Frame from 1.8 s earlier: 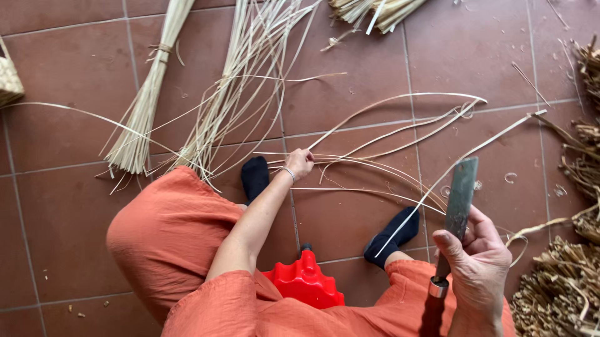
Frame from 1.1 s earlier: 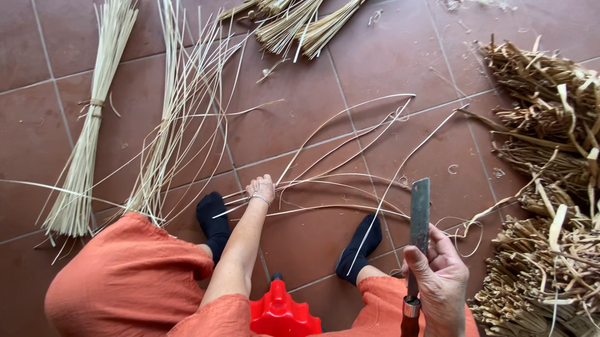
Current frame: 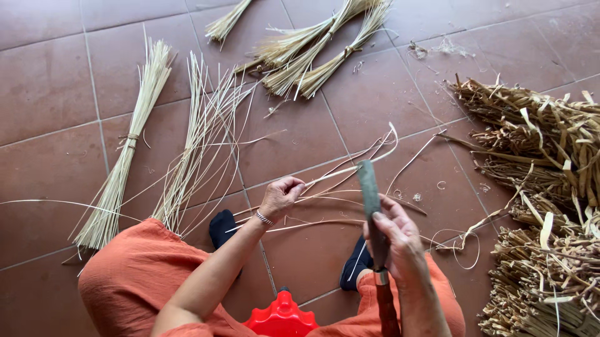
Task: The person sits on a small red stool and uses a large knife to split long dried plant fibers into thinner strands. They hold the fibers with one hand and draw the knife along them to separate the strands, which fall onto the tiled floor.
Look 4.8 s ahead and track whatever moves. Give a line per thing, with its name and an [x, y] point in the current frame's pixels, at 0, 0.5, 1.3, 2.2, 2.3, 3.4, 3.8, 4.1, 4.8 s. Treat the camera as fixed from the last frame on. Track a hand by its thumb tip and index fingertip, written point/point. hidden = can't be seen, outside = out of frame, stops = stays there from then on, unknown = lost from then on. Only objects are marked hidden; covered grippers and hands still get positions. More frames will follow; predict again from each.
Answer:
large knife with wooden handle: [379, 251] [329, 253] [342, 249] [373, 249] [383, 249] [382, 253] [410, 259] [426, 265] [466, 276]
long thin fiber strand: [328, 176] [417, 135] [416, 132] [436, 179] [402, 194] [359, 201] [337, 198] [314, 195] [251, 121]
left hand: [303, 186]/[304, 186] [298, 211]/[307, 204] [290, 223]/[295, 226] [267, 228]/[270, 231] [258, 224]/[263, 226] [287, 207]/[289, 206] [273, 193]/[277, 192] [261, 190]/[265, 188] [239, 134]/[244, 130]
right hand: [377, 215]/[372, 196] [317, 221]/[315, 204] [335, 214]/[336, 200] [375, 211]/[380, 199] [385, 210]/[390, 198] [389, 212]/[395, 202] [422, 220]/[429, 210] [441, 231]/[450, 221] [493, 244]/[498, 235]

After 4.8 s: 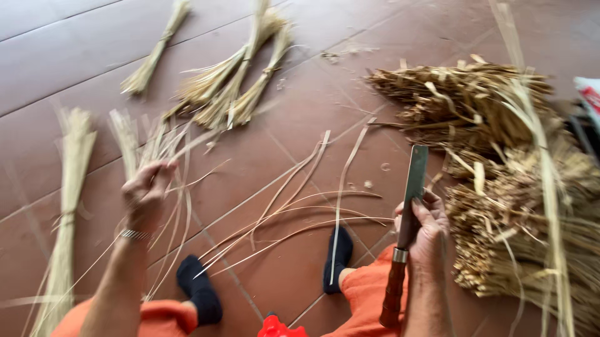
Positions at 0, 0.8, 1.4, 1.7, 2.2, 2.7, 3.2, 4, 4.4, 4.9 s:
large knife with wooden handle: [406, 234] [298, 227] [305, 216] [307, 215] [310, 199] [298, 211] [310, 208] [354, 230] [337, 222] [348, 201]
long thin fiber strand: [178, 154] [188, 161] [266, 165] [237, 168] [226, 152] [140, 133] [225, 145] [220, 178] [221, 198] [211, 187]
left hand: [169, 170]/[174, 164] [172, 165]/[179, 161] [202, 172]/[214, 164] [209, 170]/[214, 162] [179, 151]/[179, 140] [153, 133]/[157, 122] [216, 151]/[221, 145] [216, 176]/[216, 181] [250, 191]/[254, 192] [216, 192]/[218, 191]
right hand: [417, 199]/[419, 190] [288, 194]/[279, 173] [298, 175]/[283, 159] [306, 175]/[286, 157] [309, 163]/[294, 144] [284, 174]/[271, 169] [306, 176]/[296, 144] [373, 174]/[327, 173] [352, 165]/[316, 166] [367, 154]/[334, 157]

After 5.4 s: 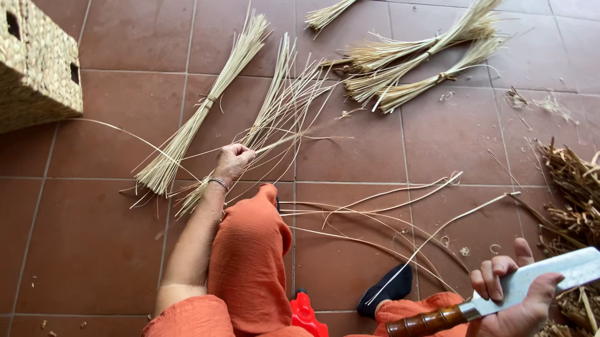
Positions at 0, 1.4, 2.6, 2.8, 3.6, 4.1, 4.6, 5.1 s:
large knife with wooden handle: [497, 300] outside [431, 304] [412, 293] [388, 317] [410, 315] [431, 328] outside
long thin fiber strand: [370, 213] [376, 226] [387, 198] [394, 199] [459, 237] [506, 256] [491, 287] [500, 304]
left hand: [256, 152]/[255, 155] [312, 218]/[313, 215] [336, 260]/[338, 258] [341, 260]/[344, 259] [361, 271]/[368, 271] [357, 279]/[356, 281] [337, 269]/[337, 269] [307, 243]/[309, 241]
right hand: [562, 279]/[515, 252] [539, 326]/[492, 280] [451, 282]/[435, 285] [421, 274]/[414, 271] [389, 282]/[382, 263] [414, 283]/[410, 274] [443, 295]/[440, 284] [481, 311]/[482, 304]

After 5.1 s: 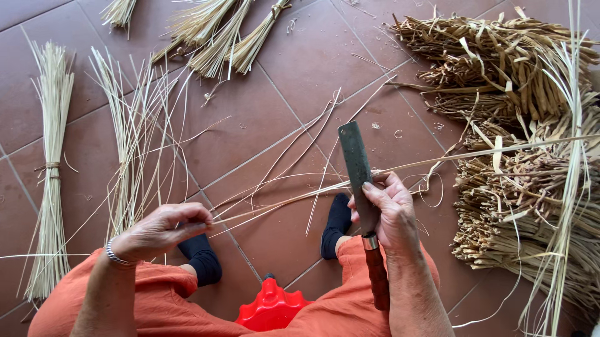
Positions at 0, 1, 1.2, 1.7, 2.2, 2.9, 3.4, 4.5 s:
large knife with wooden handle: [367, 220] [337, 217] [342, 218] [367, 222] [404, 229] [407, 220] [351, 223] [340, 215]
long thin fiber strand: [403, 167] [272, 197] [260, 202] [234, 211] [214, 211] [126, 126] [152, 116] [324, 162]
left hand: [207, 229]/[210, 226] [230, 216]/[229, 216] [221, 217]/[221, 216] [201, 221]/[202, 221] [183, 215]/[186, 213] [131, 118]/[126, 123] [179, 114]/[176, 110] [287, 177]/[287, 175]
right hand: [367, 184]/[368, 179] [332, 183]/[332, 176] [340, 181]/[341, 174] [369, 186]/[370, 179] [414, 195]/[415, 188] [418, 185]/[415, 175] [349, 185]/[339, 162] [332, 180]/[329, 161]

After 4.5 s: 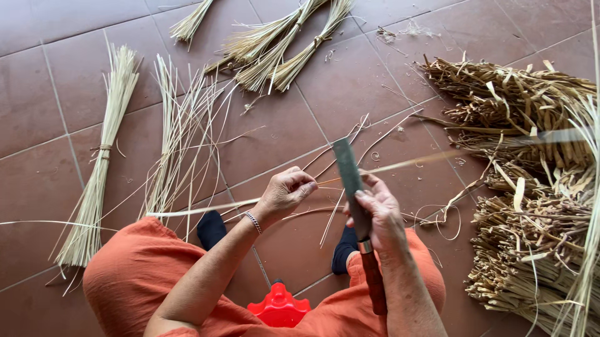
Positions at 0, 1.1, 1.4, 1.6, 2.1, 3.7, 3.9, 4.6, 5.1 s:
large knife with wooden handle: [361, 227] [375, 232] [387, 232] [399, 235] [434, 236] hidden hidden hidden hidden
long thin fiber strand: [352, 176] [319, 194] [307, 194] [293, 195] [213, 175] hidden hidden hidden hidden
long thin fiber strand: [47, 222] [47, 222] [47, 222] [47, 222] [47, 222] [47, 222] [32, 213] [61, 197] [193, 135]
left hand: [315, 186]/[315, 184] [287, 199]/[290, 200] [274, 198]/[277, 198] [258, 198]/[261, 198] [205, 177]/[210, 176] [128, 198]/[113, 196] [112, 207]/[81, 206] [116, 208]/[106, 207] [178, 188]/[171, 183]
right hand: [358, 193]/[356, 176] [379, 197]/[380, 190] [392, 199]/[394, 192] [406, 201]/[408, 196] [450, 205]/[451, 197] unknown

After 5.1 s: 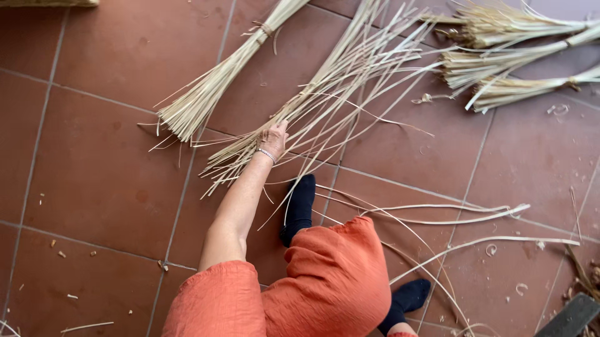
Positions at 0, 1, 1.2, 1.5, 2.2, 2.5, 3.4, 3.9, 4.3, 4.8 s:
long thin fiber strand: [478, 241] [478, 241] [478, 241] [481, 264] [452, 195] stops
long thin fiber strand: [398, 222] [398, 222] [398, 222] [398, 222] [398, 222] [387, 229] [441, 213] [453, 222] stops
long thin fiber strand: [403, 255] [403, 255] [403, 255] [403, 255] [403, 255] [403, 255] [403, 255] [395, 263] [424, 267] outside
left hand: [290, 133]/[288, 123] [360, 239]/[356, 228] [391, 285]/[379, 271] [409, 278]/[406, 278] [339, 193]/[338, 187] [329, 206]/[337, 196] [372, 212]/[378, 208] [327, 229]/[329, 224] [368, 252]/[368, 252] [425, 319]/[420, 314]

